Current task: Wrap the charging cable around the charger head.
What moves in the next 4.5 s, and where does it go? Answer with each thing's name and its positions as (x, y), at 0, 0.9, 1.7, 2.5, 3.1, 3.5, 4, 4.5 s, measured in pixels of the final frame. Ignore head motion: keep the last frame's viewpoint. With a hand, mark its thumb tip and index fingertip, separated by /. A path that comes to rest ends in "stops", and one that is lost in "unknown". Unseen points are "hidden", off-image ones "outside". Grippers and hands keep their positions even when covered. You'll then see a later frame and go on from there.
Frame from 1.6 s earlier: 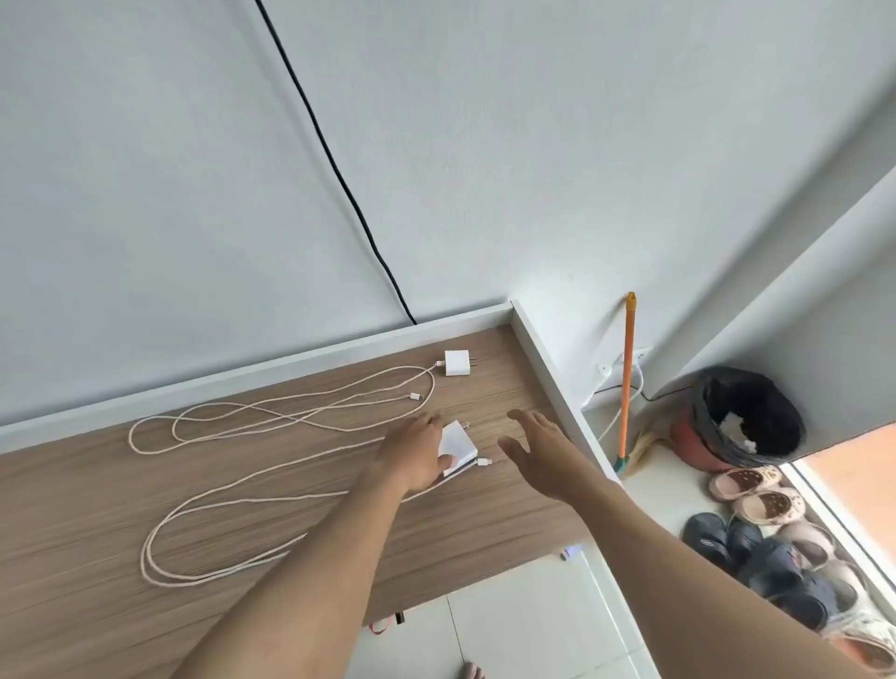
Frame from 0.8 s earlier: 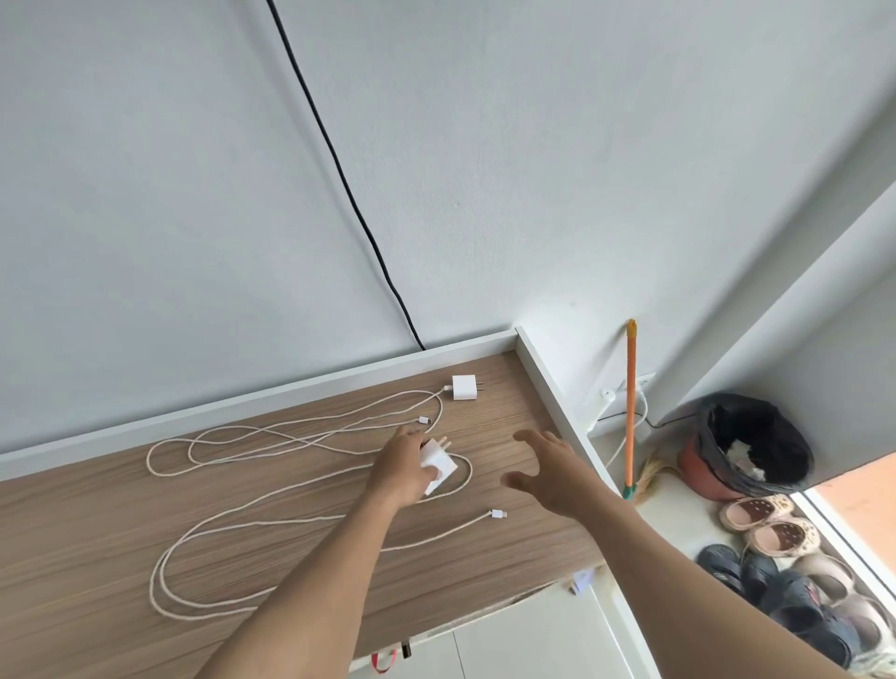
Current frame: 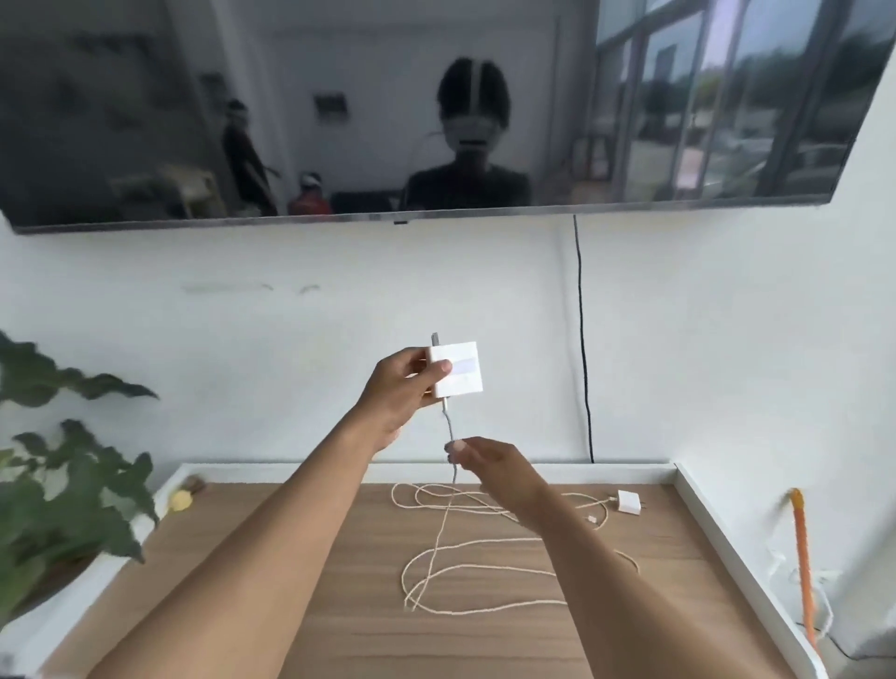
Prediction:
large white charger head: (456, 370) (212, 471) (194, 409) (171, 408) (164, 463) (139, 436) (102, 412) (113, 381)
white charging cable: (441, 539) (408, 561) (347, 584) (320, 612) (398, 581) (313, 589) (295, 594) (315, 631)
left hand: (447, 366)/(447, 362) (196, 459)/(222, 448) (181, 396)/(198, 390) (137, 401)/(163, 384) (134, 448)/(164, 426) (121, 417)/(138, 408) (83, 388)/(101, 391) (73, 368)/(102, 375)
right hand: (453, 443)/(447, 461) (261, 417)/(259, 434) (201, 394)/(185, 393) (177, 465)/(178, 483) (175, 392)/(204, 415) (137, 372)/(157, 404) (97, 372)/(122, 407) (89, 433)/(78, 430)

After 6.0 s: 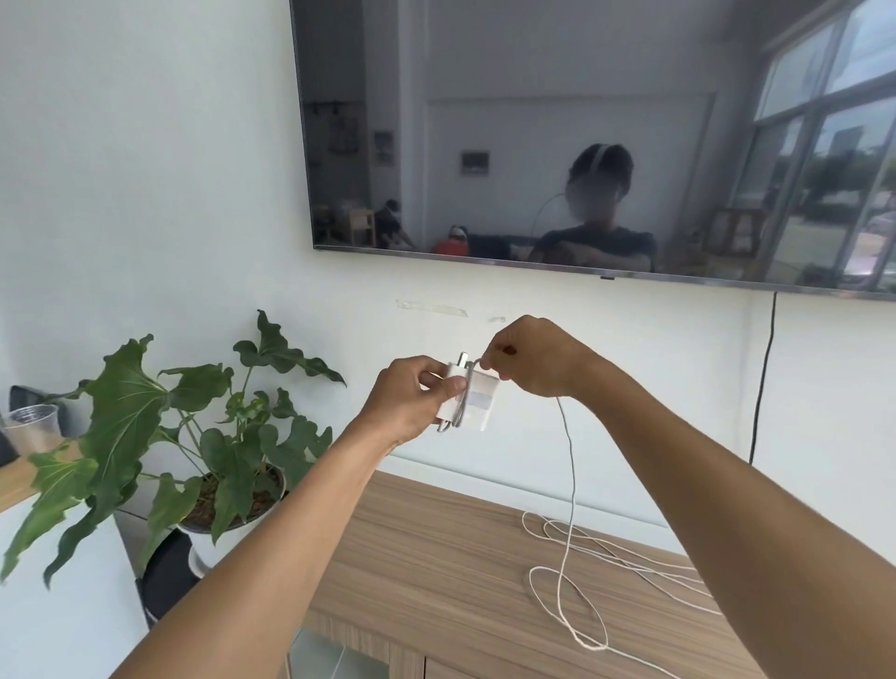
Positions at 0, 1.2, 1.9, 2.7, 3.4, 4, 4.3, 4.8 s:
large white charger head: (469, 396) (489, 366) (482, 381) (454, 319) (470, 368) (458, 356) (445, 318) (453, 307)
white charging cable: (568, 539) (531, 534) (564, 503) (561, 543) (565, 498) (576, 487) (524, 481) (499, 497)
left hand: (464, 378)/(455, 375) (476, 344)/(482, 354) (479, 360)/(468, 362) (438, 305)/(446, 324) (465, 346)/(469, 347) (454, 332)/(449, 335) (436, 298)/(432, 311) (434, 289)/(442, 307)
right hand: (494, 352)/(487, 373) (496, 391)/(499, 413) (508, 336)/(505, 354) (478, 369)/(466, 376) (509, 346)/(507, 371) (493, 311)/(488, 335) (471, 318)/(470, 347) (463, 357)/(446, 364)

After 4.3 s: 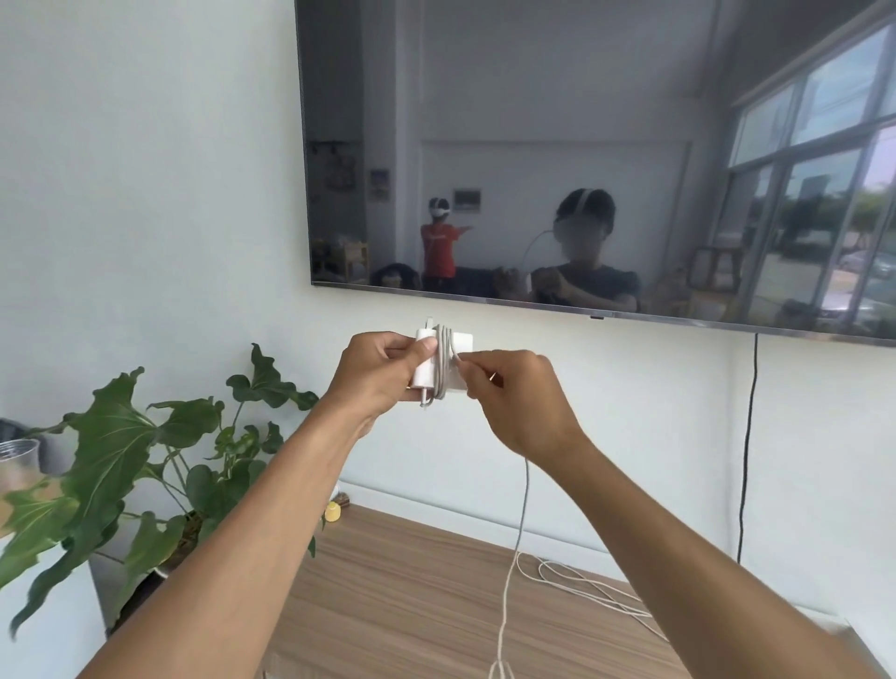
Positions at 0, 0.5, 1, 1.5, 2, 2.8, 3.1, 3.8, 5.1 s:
large white charger head: (442, 360) (450, 350) (464, 420) (467, 390) (474, 346) (483, 425) (481, 412) (451, 344) (464, 322)
white charging cable: (521, 525) (496, 541) (569, 533) (566, 509) (550, 530) (567, 475) (578, 464) (487, 431) (512, 421)
left hand: (434, 341)/(429, 352) (432, 333)/(440, 349) (459, 397)/(461, 396) (461, 367)/(454, 378) (458, 327)/(466, 347) (479, 402)/(479, 404) (479, 389)/(475, 392) (435, 329)/(438, 340) (450, 310)/(452, 324)
right hand: (469, 361)/(467, 389) (460, 398)/(443, 405) (491, 396)/(488, 416) (505, 356)/(500, 382) (489, 396)/(473, 404) (519, 404)/(517, 421) (514, 381)/(516, 404) (488, 371)/(464, 378) (527, 512)/(514, 532)

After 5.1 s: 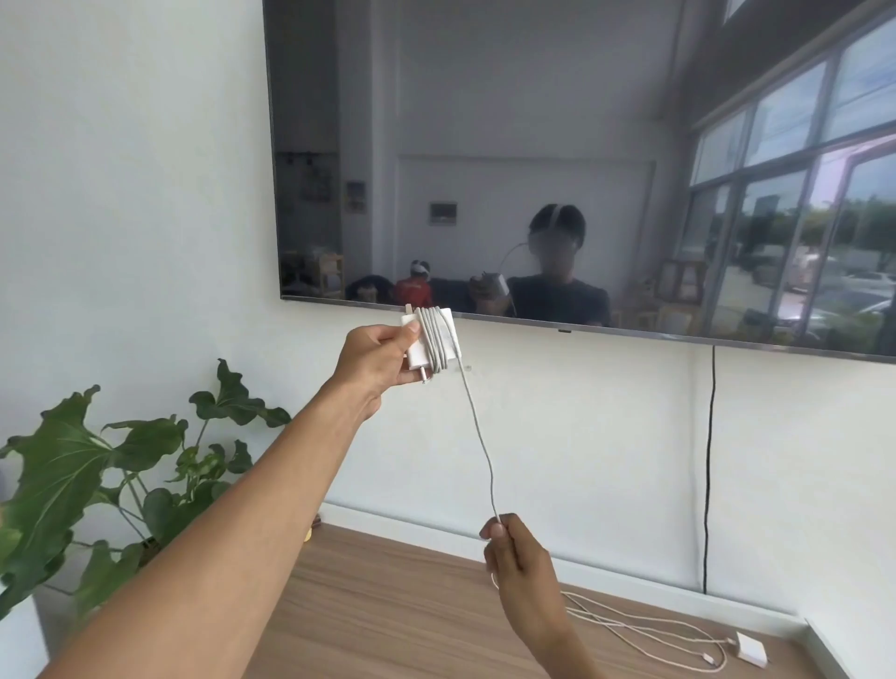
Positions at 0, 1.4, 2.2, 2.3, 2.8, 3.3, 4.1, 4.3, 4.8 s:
large white charger head: (431, 339) (453, 329) (453, 331) (450, 342) (444, 362) (449, 362) (479, 428) (479, 444) (460, 458)
white charging cable: (480, 437) (489, 464) (467, 529) (478, 542) (517, 543) (517, 560) (534, 553) (527, 551) (554, 544)
left hand: (416, 327)/(419, 340) (436, 319)/(443, 328) (439, 318)/(436, 319) (438, 325)/(434, 326) (430, 353)/(426, 350) (437, 355)/(440, 339) (467, 403)/(486, 388) (470, 421)/(479, 416) (462, 435)/(463, 428)
right hand: (495, 528)/(481, 549) (531, 386)/(518, 365) (440, 380)/(431, 426) (430, 386)/(429, 433) (457, 408)/(450, 447) (473, 413)/(449, 392) (494, 449)/(494, 469) (499, 457)/(491, 463) (481, 433)/(496, 446)

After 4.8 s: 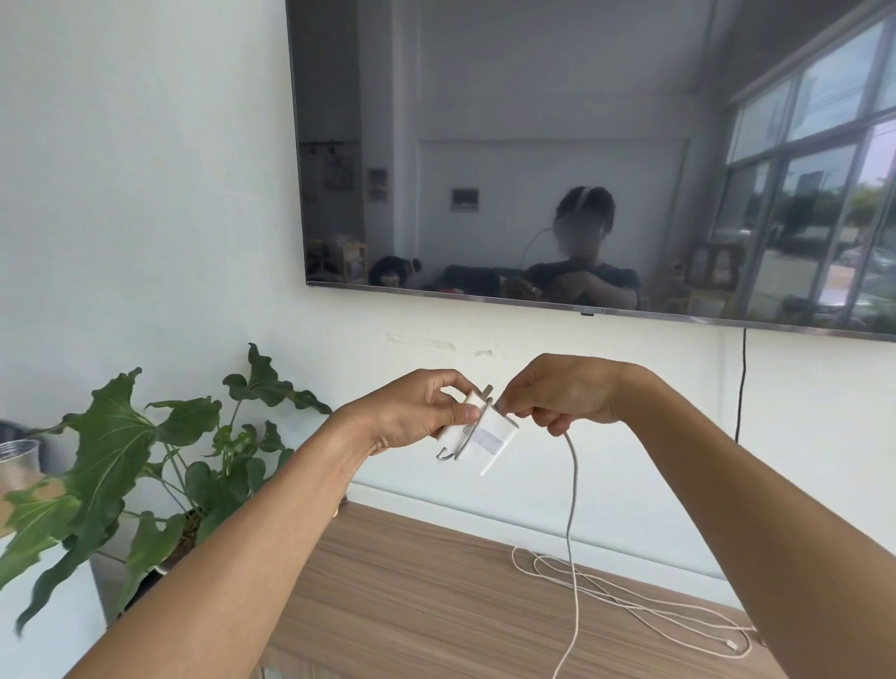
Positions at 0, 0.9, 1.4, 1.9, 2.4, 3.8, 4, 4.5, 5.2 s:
large white charger head: (479, 434) (472, 383) (479, 357) (484, 383) (485, 413) (473, 427) (476, 426) (452, 394) (467, 383)
white charging cable: (571, 518) (517, 544) (508, 573) (532, 533) (562, 518) (563, 528) (563, 526) (546, 550) (504, 548)
left hand: (481, 412)/(482, 405) (470, 358)/(469, 364) (457, 340)/(468, 356) (468, 360)/(478, 373) (483, 386)/(474, 387) (471, 397)/(470, 397) (471, 395)/(467, 392) (448, 362)/(444, 368) (450, 359)/(461, 376)
right hand: (500, 410)/(514, 422) (486, 382)/(473, 360) (487, 419)/(480, 427) (492, 412)/(489, 434) (508, 369)/(508, 397) (508, 390)/(498, 406) (500, 384)/(501, 403) (477, 381)/(482, 410) (486, 419)/(474, 430)

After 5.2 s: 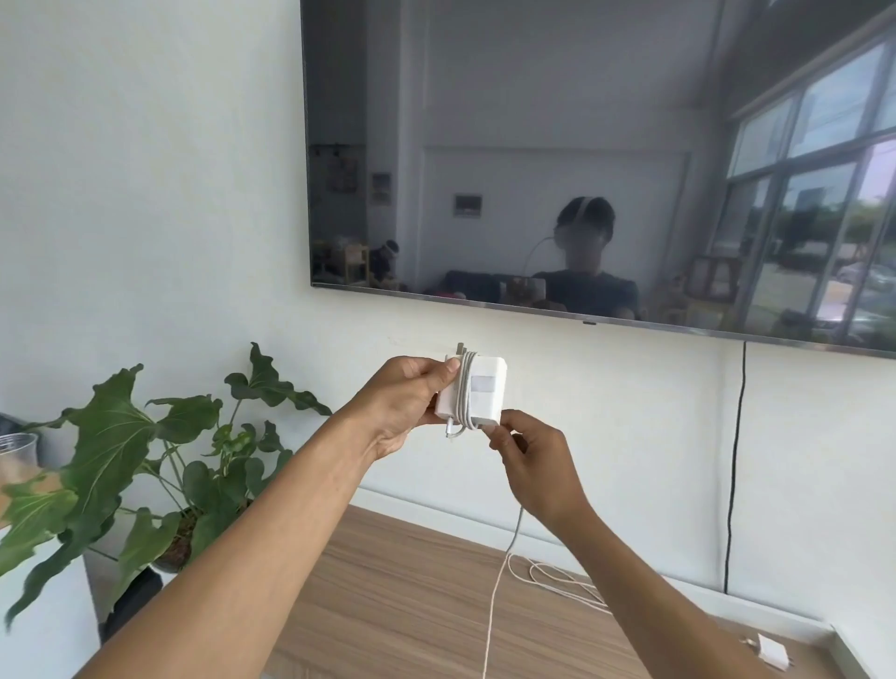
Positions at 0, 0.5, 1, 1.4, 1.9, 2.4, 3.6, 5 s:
large white charger head: (473, 388) (470, 415) (458, 384) (453, 386) (441, 423) (440, 374) (470, 382) (473, 423)
white charging cable: (507, 553) (561, 531) (559, 610) (492, 586) (491, 530) (550, 562) (622, 504) (629, 546)
left hand: (457, 364)/(467, 381) (464, 381)/(460, 382) (442, 358)/(451, 377) (437, 362)/(450, 381) (435, 390)/(439, 396) (424, 342)/(424, 357) (458, 349)/(459, 362) (461, 390)/(461, 397)
right hand: (490, 424)/(479, 435) (500, 370)/(504, 396) (472, 408)/(457, 408) (460, 432)/(463, 451) (471, 388)/(479, 414) (457, 378)/(474, 407) (507, 332)/(501, 352) (509, 381)/(502, 403)

